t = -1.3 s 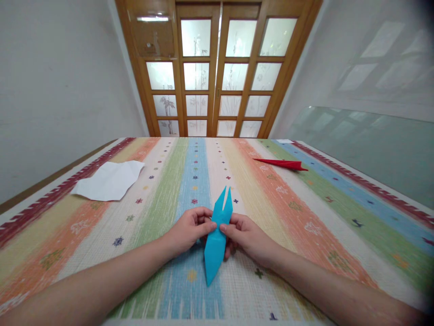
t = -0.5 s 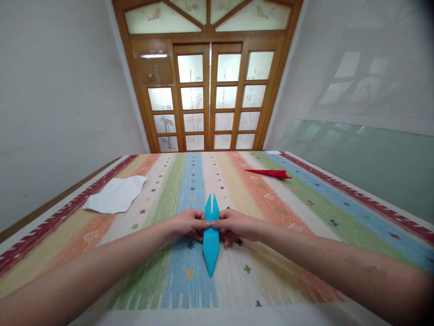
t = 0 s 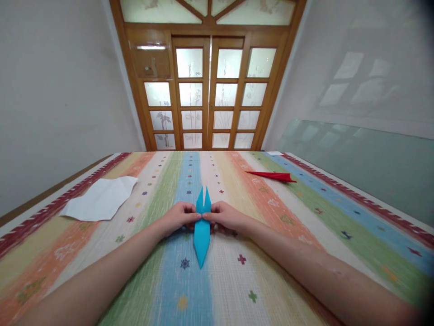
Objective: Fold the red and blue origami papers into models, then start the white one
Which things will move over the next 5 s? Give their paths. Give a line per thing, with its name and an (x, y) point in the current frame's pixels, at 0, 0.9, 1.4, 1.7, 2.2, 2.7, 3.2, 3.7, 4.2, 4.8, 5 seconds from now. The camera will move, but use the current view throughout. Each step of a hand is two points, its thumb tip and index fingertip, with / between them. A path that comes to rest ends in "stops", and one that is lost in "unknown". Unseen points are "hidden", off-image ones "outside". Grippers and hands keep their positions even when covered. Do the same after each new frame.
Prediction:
blue origami paper model: (202, 228) (206, 236) (208, 230) (203, 225) (209, 222) (207, 220) (206, 221) (204, 221) stops
left hand: (204, 217)/(197, 219) (206, 213)/(199, 223) (206, 215)/(198, 211) (203, 211)/(200, 211) (204, 221)/(205, 211) (203, 214)/(203, 212) (203, 212)/(202, 216) (201, 211)/(198, 213) (201, 211)/(197, 210) (200, 208)/(200, 202) (201, 207)/(199, 213)
right hand: (202, 217)/(209, 224) (204, 218)/(204, 229) (205, 210)/(204, 216) (206, 214)/(204, 209) (208, 210)/(209, 209) (210, 214)/(207, 209) (207, 212)/(209, 213) (206, 214)/(210, 213) (206, 212)/(210, 211) (205, 213)/(207, 203) (205, 215)/(207, 212)

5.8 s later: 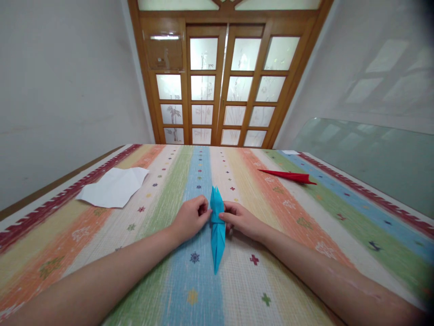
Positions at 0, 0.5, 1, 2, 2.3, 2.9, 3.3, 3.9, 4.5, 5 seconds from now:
blue origami paper model: (218, 226) (213, 222) (211, 217) (212, 215) (216, 216) (217, 198) (218, 198) (219, 198) (217, 201) (217, 205)
left hand: (211, 211)/(206, 213) (216, 210)/(212, 207) (210, 202)/(207, 188) (212, 209)/(214, 203) (216, 211)/(216, 204) (216, 209)/(215, 212) (214, 210)/(210, 208) (216, 211)/(214, 196) (215, 209)/(211, 215) (216, 208)/(211, 215)
right hand: (217, 216)/(218, 217) (218, 213)/(218, 217) (220, 216)/(212, 207) (217, 215)/(215, 206) (219, 211)/(217, 207) (219, 209)/(218, 211) (218, 212)/(223, 209) (217, 213)/(216, 214) (216, 213)/(215, 215) (218, 209)/(218, 219)

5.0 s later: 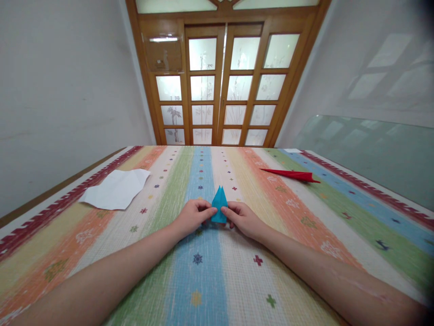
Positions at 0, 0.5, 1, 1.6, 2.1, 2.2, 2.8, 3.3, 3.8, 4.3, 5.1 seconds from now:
blue origami paper model: (219, 206) (219, 207) (222, 200) (226, 202) (227, 204) (228, 206) (221, 203) (219, 201) (221, 203) (217, 201) (219, 205)
left hand: (218, 210)/(214, 217) (215, 205)/(214, 212) (217, 210)/(218, 209) (215, 208)/(219, 208) (215, 210)/(220, 208) (216, 211)/(221, 210) (217, 209)/(211, 202) (217, 209)/(211, 202) (219, 211)/(212, 202) (216, 208)/(209, 200) (210, 213)/(219, 210)
right hand: (220, 210)/(220, 220) (220, 210)/(223, 221) (223, 204)/(222, 208) (223, 206)/(220, 209) (219, 220)/(217, 214) (218, 220)/(218, 216) (219, 221)/(217, 210) (221, 217)/(226, 212) (220, 220)/(218, 218) (221, 211)/(227, 210) (221, 209)/(226, 209)

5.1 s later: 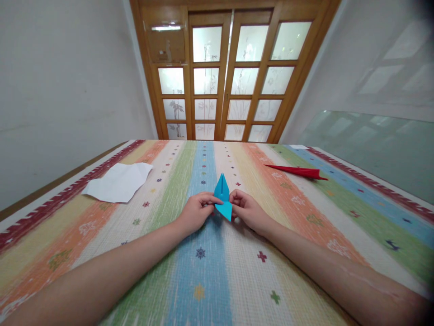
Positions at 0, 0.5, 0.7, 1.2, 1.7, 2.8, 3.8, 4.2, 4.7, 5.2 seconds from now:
left hand: (214, 208)/(222, 205) (214, 208)/(223, 208) (217, 207)/(220, 208) (220, 203)/(212, 201) (217, 203)/(210, 205) (219, 202)/(215, 186) (215, 206)/(220, 204) (225, 206)/(223, 203) (225, 208)/(223, 211) (224, 206)/(218, 211)

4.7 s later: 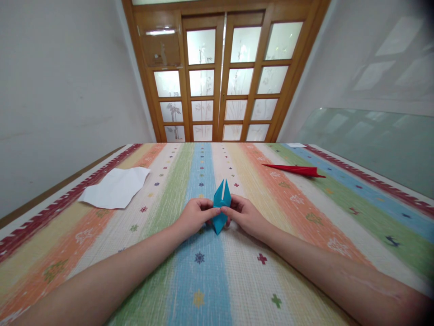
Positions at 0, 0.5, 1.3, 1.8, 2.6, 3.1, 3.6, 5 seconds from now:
blue origami paper model: (221, 206) (222, 206) (230, 220) (233, 223) (237, 230) stops
left hand: (223, 210)/(221, 214) (221, 208)/(216, 214) (216, 204)/(215, 197) (218, 208)/(216, 203) (218, 212)/(219, 212) (220, 215)/(221, 212) (218, 213)/(219, 216) (219, 212)/(218, 215)
right hand: (221, 210)/(224, 209) (222, 208)/(224, 211) (228, 218)/(220, 215) (222, 216)/(219, 217) (221, 214)/(221, 215) (223, 210)/(221, 212) (222, 209)/(223, 213) (221, 206)/(222, 209)

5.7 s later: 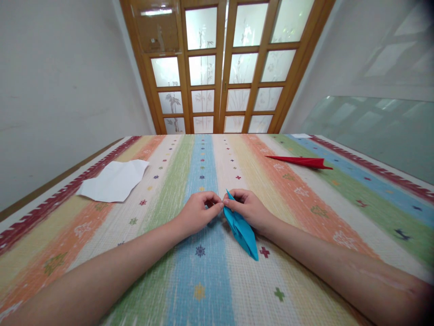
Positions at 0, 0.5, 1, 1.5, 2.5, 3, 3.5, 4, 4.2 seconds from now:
blue origami paper model: (240, 227) (232, 214) (231, 214) (234, 223) (232, 216) (236, 229) (246, 232) stops
left hand: (225, 204)/(223, 209) (217, 195)/(216, 200) (217, 193)/(217, 191) (221, 203)/(220, 202) (223, 197)/(217, 203) (222, 196)/(216, 202) (223, 201)/(224, 200) (224, 205)/(224, 203) (224, 206)/(223, 203)
right hand: (222, 201)/(225, 204) (226, 196)/(221, 194) (223, 201)/(221, 200) (228, 198)/(224, 195) (221, 206)/(221, 200) (220, 209)/(221, 208) (224, 210)/(226, 213) (226, 210)/(230, 216) (225, 210)/(230, 216)

